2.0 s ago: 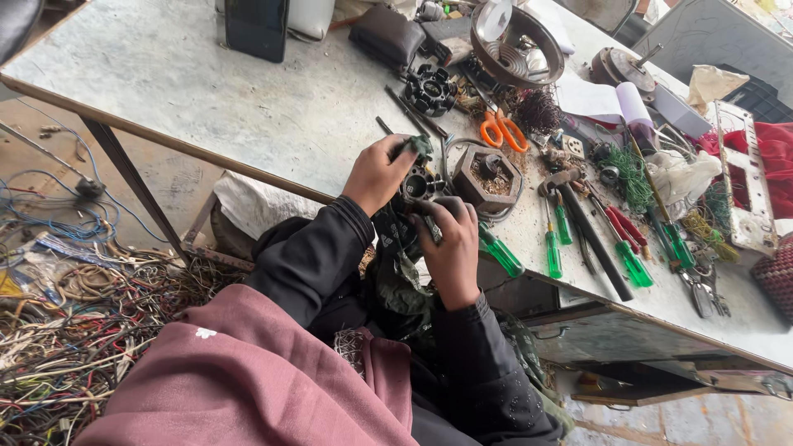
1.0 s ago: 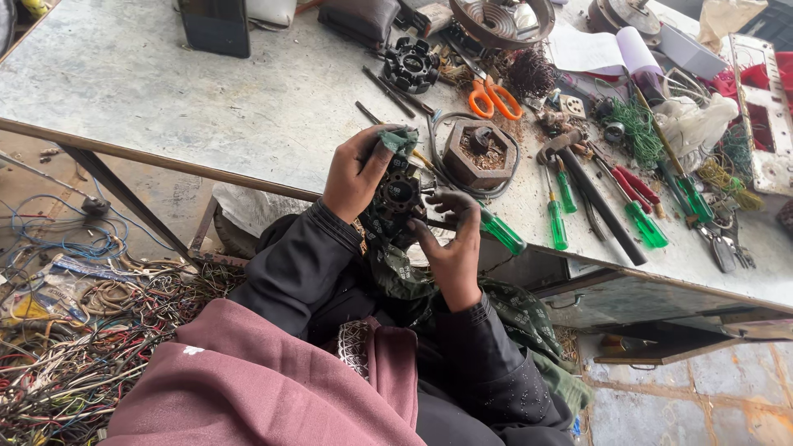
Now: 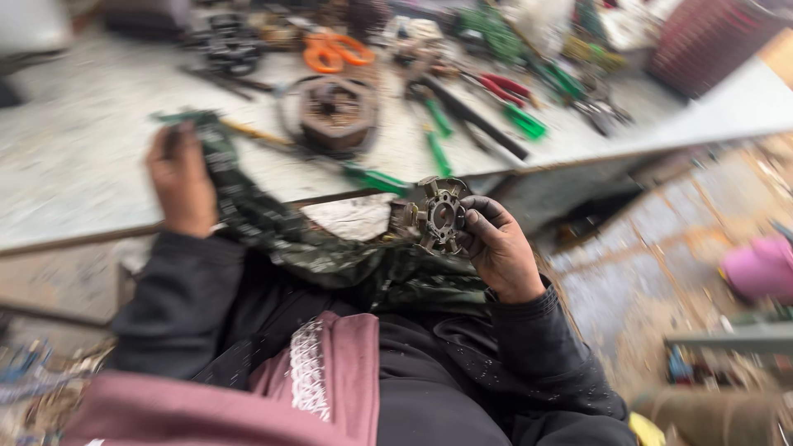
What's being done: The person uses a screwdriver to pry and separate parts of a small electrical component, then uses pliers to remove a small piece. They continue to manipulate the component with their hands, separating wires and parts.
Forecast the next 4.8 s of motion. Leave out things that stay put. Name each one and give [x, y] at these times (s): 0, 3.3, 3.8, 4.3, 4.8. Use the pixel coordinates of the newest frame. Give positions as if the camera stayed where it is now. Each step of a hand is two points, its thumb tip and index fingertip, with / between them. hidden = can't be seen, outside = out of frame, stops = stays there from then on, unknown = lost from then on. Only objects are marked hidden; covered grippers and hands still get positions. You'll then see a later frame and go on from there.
round metal stator core: [441, 217] [523, 238] hidden hidden hidden
green patterned cloth: [328, 254] hidden hidden hidden [323, 278]
right hand: [473, 213]/[467, 204] [531, 247]/[530, 245] [670, 373]/[702, 390] [651, 416]/[675, 415] [572, 284]/[589, 268]

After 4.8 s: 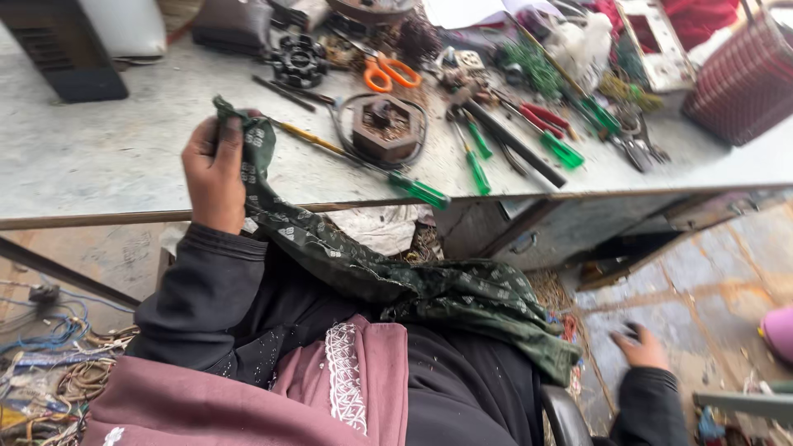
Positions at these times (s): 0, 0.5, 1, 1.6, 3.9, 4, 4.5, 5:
green patterned cloth: [365, 273] [312, 240] [331, 242] [314, 232] hidden [304, 262] [311, 256] [287, 225]
small dark metal cylinder: [383, 113] [383, 113] [383, 113] [395, 92] [576, 204] hidden hidden hidden
wooden cabinet door: [623, 260] [623, 260] [623, 260] [623, 260] [623, 260] [623, 260] [588, 234] [630, 237]
left hand: [233, 122]/[247, 117] [37, 16]/outside [289, 61]/[278, 42] [303, 73]/[302, 67] unknown
right hand: [597, 320]/[616, 306] [500, 274]/[498, 251] [428, 172]/[431, 146] [404, 133]/[409, 93] [554, 216]/[564, 201] [587, 243]/[596, 230] [625, 243]/[653, 251] [364, 260]/[348, 230]

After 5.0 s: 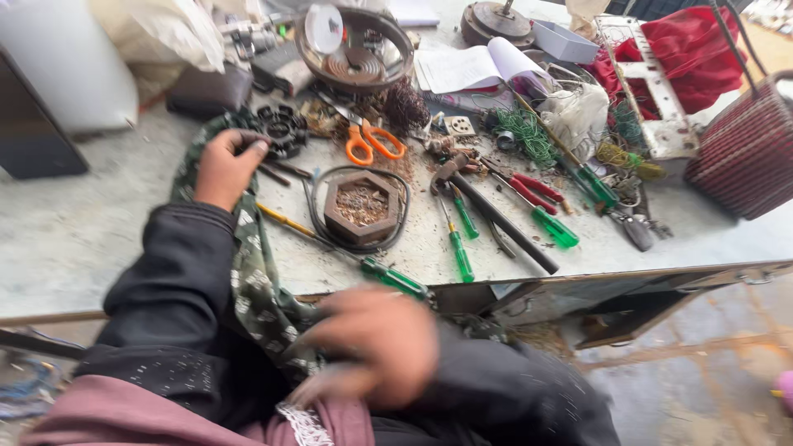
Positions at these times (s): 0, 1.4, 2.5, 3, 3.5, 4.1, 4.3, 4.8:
green patterned cloth: [266, 304] [270, 304] [294, 309] [290, 316] [290, 298] stops
hammer with dark handle: [493, 217] [493, 217] [538, 173] [557, 206] stops
small copper wire coil: [465, 157] [465, 157] [465, 157] [465, 157] [460, 174] [336, 151] [334, 153] [345, 158]
left hand: [264, 144]/[265, 142] [267, 145]/[268, 139] [286, 145]/[286, 142] [286, 140]/[286, 137] [320, 163]/[316, 150] [336, 160]/[331, 151] [335, 161]/[329, 154] [339, 166]/[340, 156]
right hand: [335, 396]/[320, 354] [510, 330]/[507, 287] [543, 185]/[550, 166] [485, 175]/[488, 157] [463, 192]/[470, 171] [345, 168]/[348, 150] [348, 167]/[347, 154] [358, 164]/[352, 158]

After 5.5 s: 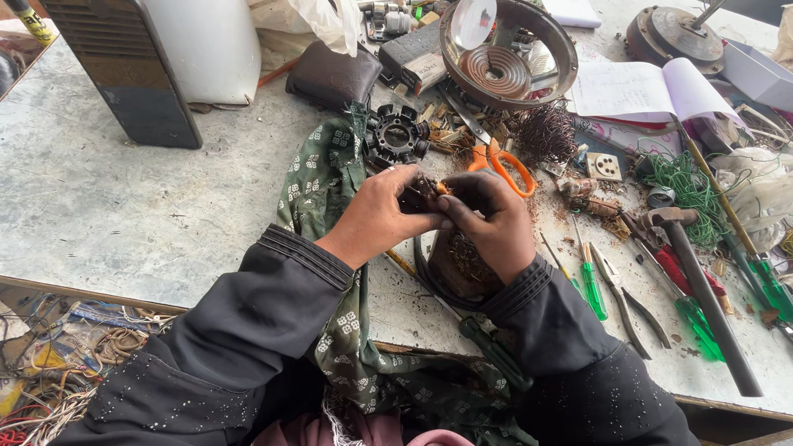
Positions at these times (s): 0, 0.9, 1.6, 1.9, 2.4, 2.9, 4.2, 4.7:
small copper wire coil: [431, 190] [433, 186] [432, 185] [437, 200] [446, 214] stops
left hand: [445, 220]/[432, 189] [440, 207]/[440, 192] [435, 201]/[433, 175] [437, 217]/[436, 199] [439, 227]/[440, 211] [434, 219]/[441, 200] [437, 233]/[430, 214] [437, 222]/[428, 201]
right hand: [445, 202]/[449, 183] [452, 197]/[448, 183] [451, 205]/[456, 174] [452, 222]/[452, 198] [465, 227]/[458, 209] [464, 222]/[456, 204] [453, 228]/[450, 206] [460, 212]/[450, 198]

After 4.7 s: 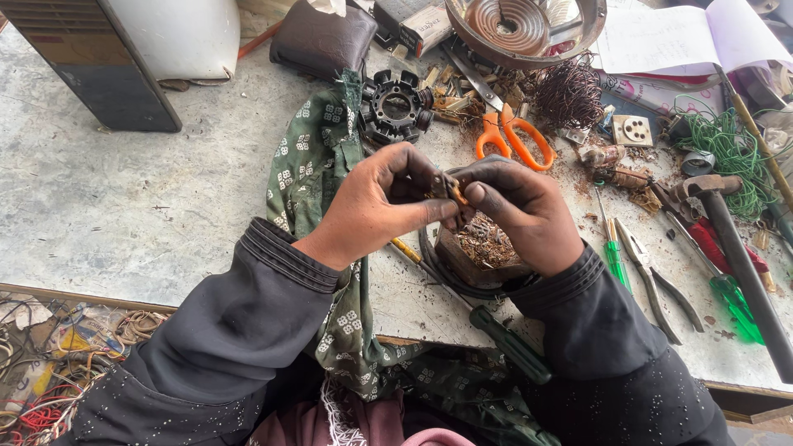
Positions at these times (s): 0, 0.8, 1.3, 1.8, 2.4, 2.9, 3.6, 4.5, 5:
small copper wire coil: [454, 195] [450, 191] [456, 172] [453, 190] [449, 188] [447, 195] [451, 203] [451, 196] [457, 207]
left hand: [444, 209]/[434, 184] [437, 206]/[440, 174] [439, 188]/[436, 159] [445, 204]/[448, 179] [449, 202]/[444, 178] [439, 194]/[442, 171] [441, 196]/[443, 185] [445, 197]/[446, 179] [441, 216]/[447, 189]
right hand: [472, 196]/[459, 179] [475, 199]/[465, 181] [470, 188]/[470, 163] [464, 204]/[468, 182] [460, 203]/[462, 183] [466, 193]/[458, 175] [462, 204]/[459, 187] [459, 204]/[456, 178] [466, 205]/[456, 184]

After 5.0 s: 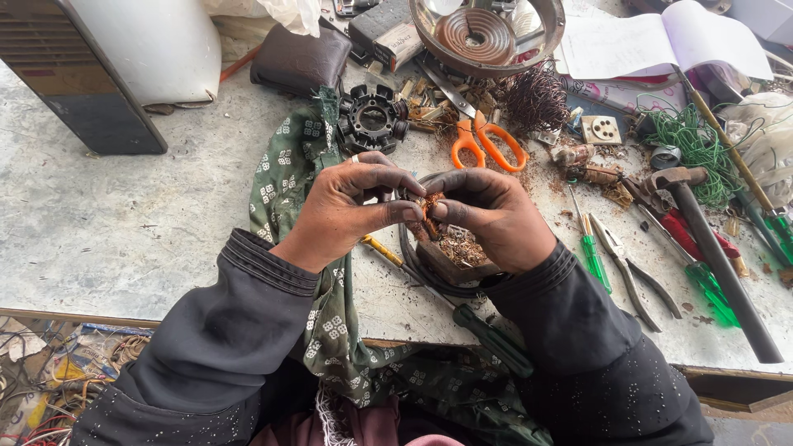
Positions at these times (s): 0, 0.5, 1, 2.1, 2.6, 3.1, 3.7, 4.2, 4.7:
small copper wire coil: [430, 211] [422, 172] [425, 187] [424, 194] [425, 197] [424, 201] [425, 190] [430, 178] [427, 179]
left hand: [415, 219]/[418, 194] [400, 179]/[391, 155] [431, 220]/[419, 167] [413, 195]/[419, 181] [414, 200]/[415, 191] [410, 195]/[415, 189] [409, 188]/[413, 172] [420, 211]/[414, 174] [402, 196]/[413, 176]
right hand: [439, 209]/[429, 190] [441, 198]/[442, 163] [439, 197]/[453, 165] [443, 198]/[439, 169] [435, 200]/[439, 176] [445, 201]/[439, 180] [449, 188]/[445, 172] [450, 183]/[451, 167] [456, 178]/[452, 162]

